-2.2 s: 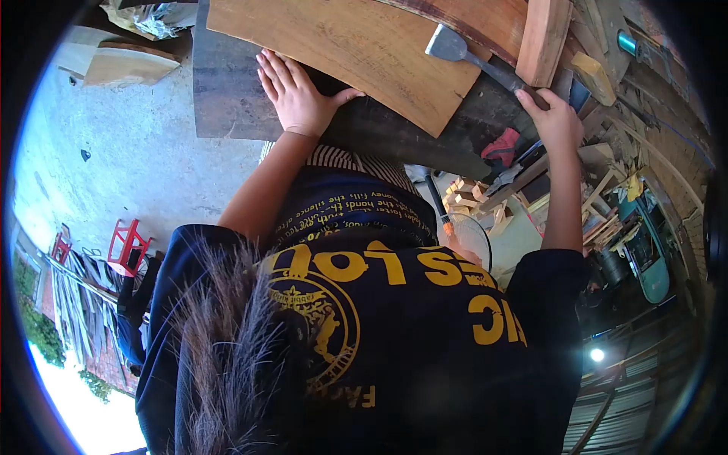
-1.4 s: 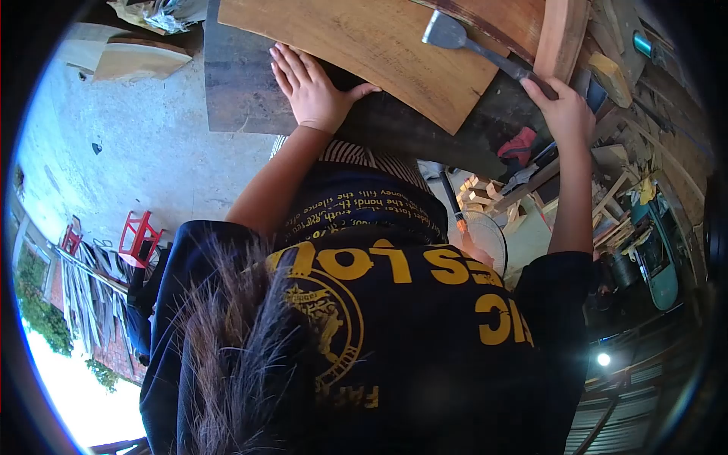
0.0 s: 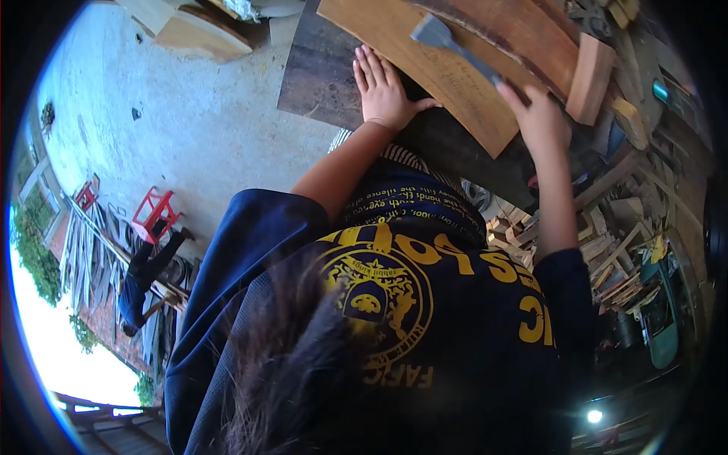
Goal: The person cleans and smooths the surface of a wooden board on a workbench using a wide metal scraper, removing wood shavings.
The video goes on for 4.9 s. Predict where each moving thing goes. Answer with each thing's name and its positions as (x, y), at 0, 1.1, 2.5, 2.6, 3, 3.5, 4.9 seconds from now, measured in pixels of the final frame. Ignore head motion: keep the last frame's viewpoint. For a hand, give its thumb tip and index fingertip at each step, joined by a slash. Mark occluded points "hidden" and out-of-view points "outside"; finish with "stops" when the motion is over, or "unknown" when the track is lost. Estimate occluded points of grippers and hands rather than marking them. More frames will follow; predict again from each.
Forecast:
wide metal scraper: (464, 55) (480, 182) (502, 166) (483, 183) (505, 152) (495, 141) (457, 109)
left hand: (439, 105)/(374, 50) (381, 7)/(332, 6) unknown
right hand: (498, 87)/(524, 93) (461, 229)/(482, 209) (479, 200)/(498, 184) (461, 216)/(480, 200) (482, 183)/(503, 168) (473, 170)/(493, 154) (439, 143)/(456, 125)

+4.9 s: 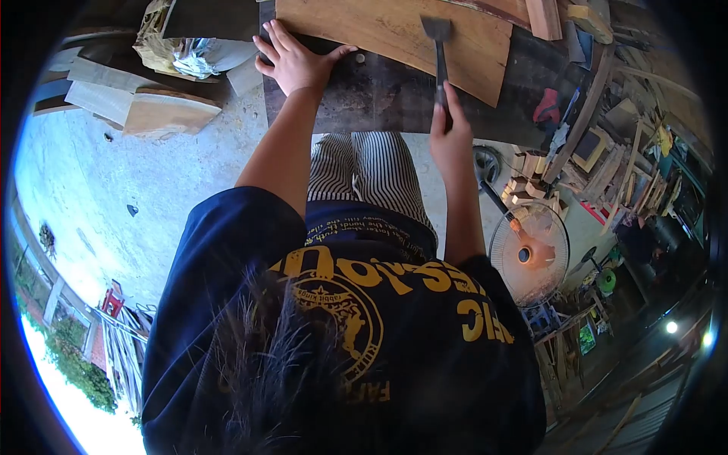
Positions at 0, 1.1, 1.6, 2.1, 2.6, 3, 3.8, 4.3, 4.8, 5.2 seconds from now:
wide metal scraper: (441, 68) (418, 108) (411, 62) (394, 86) (389, 97) (387, 98) (385, 65) (369, 48) (354, 48) (348, 52)
right hand: (440, 106)/(447, 83) (417, 150)/(426, 123) (408, 101)/(416, 74) (395, 130)/(403, 103) (391, 137)/(397, 109) (390, 143)/(397, 118) (390, 103)/(396, 75) (375, 88)/(380, 61) (362, 87)/(366, 61) (358, 91)/(359, 64)

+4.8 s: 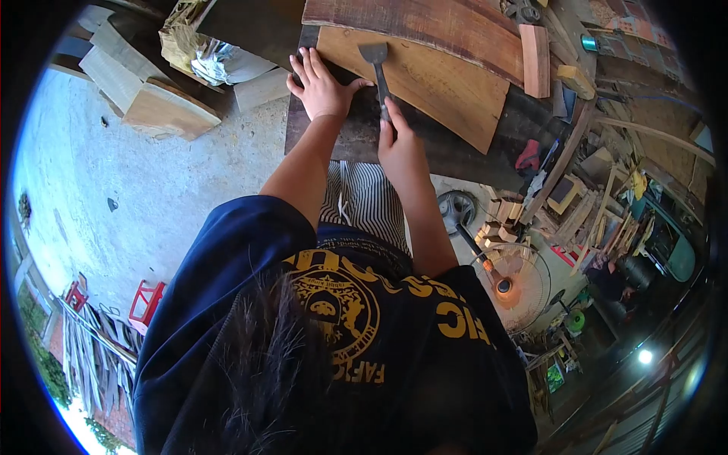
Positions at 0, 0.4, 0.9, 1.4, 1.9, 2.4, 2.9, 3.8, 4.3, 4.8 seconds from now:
wide metal scraper: (382, 88) (376, 90) (363, 96) (349, 75) (342, 73) (337, 76) (440, 96) (391, 30) (441, 64) (437, 51)
left hand: (368, 80)/(308, 49) (363, 80)/(309, 50) (361, 77)/(310, 49) (353, 73)/(310, 52) (330, 69)/(312, 51) (324, 68)/(311, 51) (373, 82)/(309, 49) (365, 83)/(308, 51) (370, 84)/(308, 50) (505, 77)/(493, 49)
right hand: (384, 123)/(389, 101) (379, 126)/(383, 103) (371, 134)/(373, 111) (354, 114)/(357, 91) (343, 109)/(352, 85) (335, 115)/(343, 92) (457, 129)/(466, 124) (423, 48)/(433, 39) (468, 90)/(465, 83) (481, 78)/(482, 67)

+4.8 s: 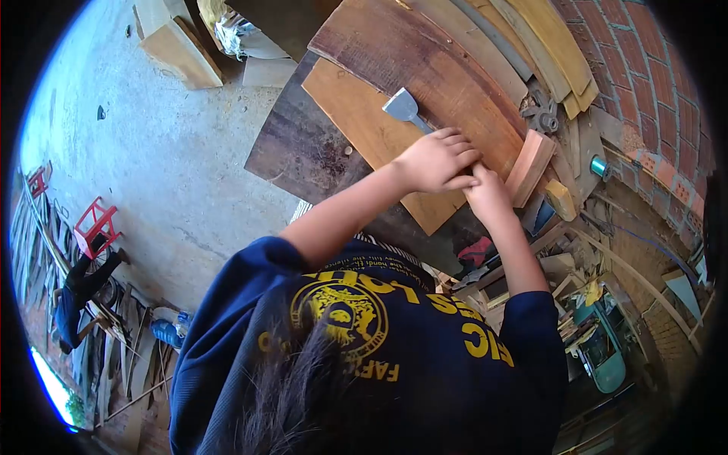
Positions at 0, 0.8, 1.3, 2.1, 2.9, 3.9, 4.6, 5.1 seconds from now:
wide metal scraper: (427, 130) (420, 130) (371, 77) (412, 121) (405, 110) (416, 122) (410, 122) (416, 121)
left hand: (476, 188)/(481, 153) (476, 169)/(462, 153) (429, 105)/(419, 103) (464, 156)/(456, 147) (453, 146)/(450, 138) (459, 158)/(462, 148) (452, 160)/(457, 149) (458, 154)/(465, 141)
right hand: (457, 173)/(466, 160) (452, 172)/(458, 158) (413, 119)/(418, 126) (445, 167)/(459, 166) (438, 157)/(451, 155) (446, 167)/(459, 157) (441, 169)/(453, 159) (452, 165)/(463, 156)

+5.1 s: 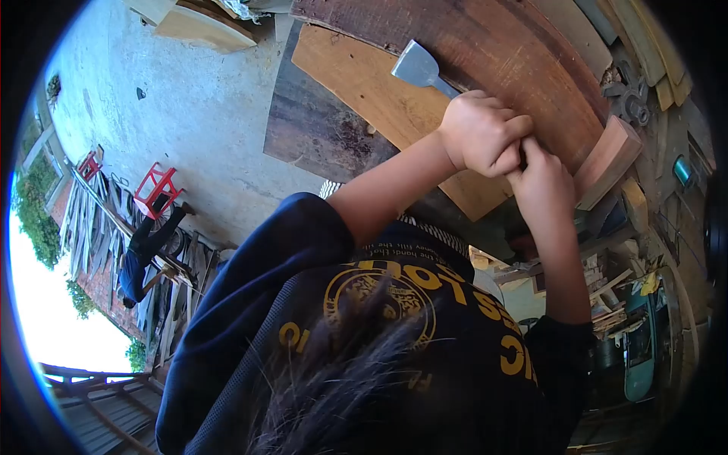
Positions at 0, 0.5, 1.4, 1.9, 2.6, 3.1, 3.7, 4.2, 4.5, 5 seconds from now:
wide metal scraper: (452, 93) (432, 74) (418, 72) (398, 57) (404, 61) (392, 55) (343, 42) (407, 71) (353, 41) (338, 28)
left hand: (508, 146)/(519, 128) (500, 129)/(501, 107) (485, 124)/(492, 104) (469, 100)/(482, 77) (474, 108)/(488, 80) (461, 97)/(467, 68) (412, 68)/(426, 39) (468, 119)/(479, 89) (419, 70)/(429, 42) (386, 61)/(396, 22)
right hand: (500, 157)/(518, 144) (487, 136)/(504, 123) (476, 135)/(495, 120) (459, 116)/(480, 101) (464, 119)/(484, 100) (454, 118)/(471, 90) (403, 89)/(430, 70) (449, 127)/(472, 98) (405, 89)/(432, 65) (389, 85)/(424, 79)

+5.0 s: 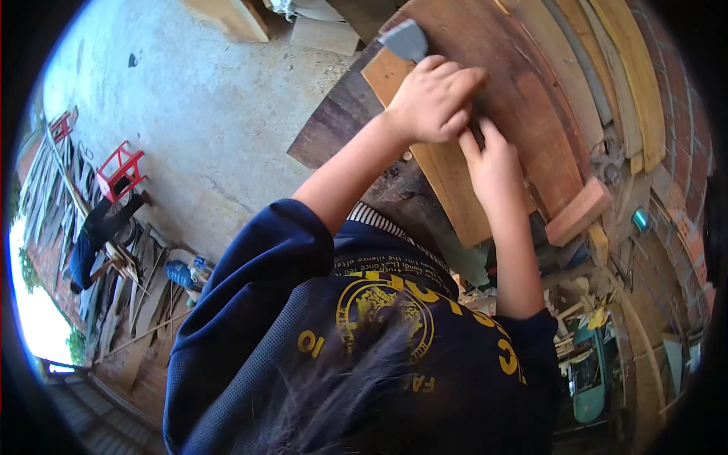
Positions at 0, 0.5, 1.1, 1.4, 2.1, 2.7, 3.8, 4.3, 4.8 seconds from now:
wide metal scraper: (428, 64) (504, 275) (467, 265) (460, 266) (510, 238) (537, 225) (519, 178) (508, 155) (489, 132)
left hand: (462, 108)/(481, 81) (332, 43)/(295, 29) (455, 142)/(435, 108) (461, 147)/(440, 115) (462, 151)/(443, 117) (457, 151)/(442, 120) (427, 148)/(390, 123) unknown
right hand: (458, 127)/(474, 127) (490, 299)/(487, 297) (452, 289)/(449, 288) (446, 290)/(445, 287) (502, 264)/(500, 259) (539, 249)/(539, 248) (526, 212)/(536, 206) (519, 192)/(534, 182) (503, 164)/(521, 156)

